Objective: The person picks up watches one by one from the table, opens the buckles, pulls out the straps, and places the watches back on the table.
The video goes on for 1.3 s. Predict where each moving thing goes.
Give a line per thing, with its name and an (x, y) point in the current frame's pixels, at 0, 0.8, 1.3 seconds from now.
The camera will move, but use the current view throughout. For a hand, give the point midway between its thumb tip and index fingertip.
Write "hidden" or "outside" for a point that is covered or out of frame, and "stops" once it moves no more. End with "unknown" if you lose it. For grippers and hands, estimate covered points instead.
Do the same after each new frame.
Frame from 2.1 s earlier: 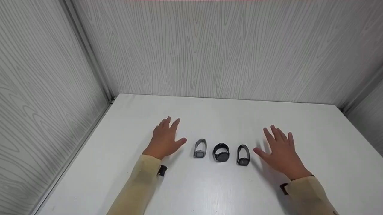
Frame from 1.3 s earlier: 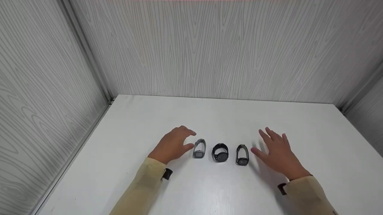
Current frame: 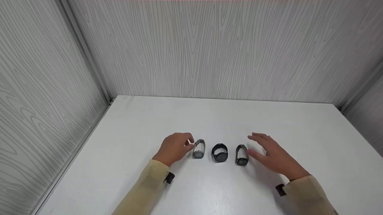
light gray smartwatch: (199, 151) (208, 146) (218, 140)
left hand: (191, 142) (201, 146) (210, 140)
right hand: (245, 141) (245, 143) (237, 141)

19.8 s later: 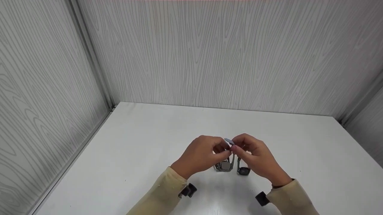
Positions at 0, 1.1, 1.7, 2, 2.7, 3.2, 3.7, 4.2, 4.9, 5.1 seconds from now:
light gray smartwatch: (227, 162) (230, 165) (227, 162) (225, 162) (224, 162) (225, 162) (223, 163) (219, 165) stops

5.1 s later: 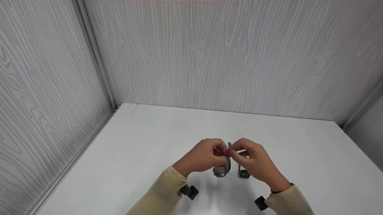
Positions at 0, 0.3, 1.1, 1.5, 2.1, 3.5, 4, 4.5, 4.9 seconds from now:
light gray smartwatch: (221, 168) (223, 168) (223, 165) (229, 171) (228, 169) (229, 162) stops
left hand: (224, 155) (226, 154) (227, 148) (232, 151) (231, 152) (230, 145) (229, 144) stops

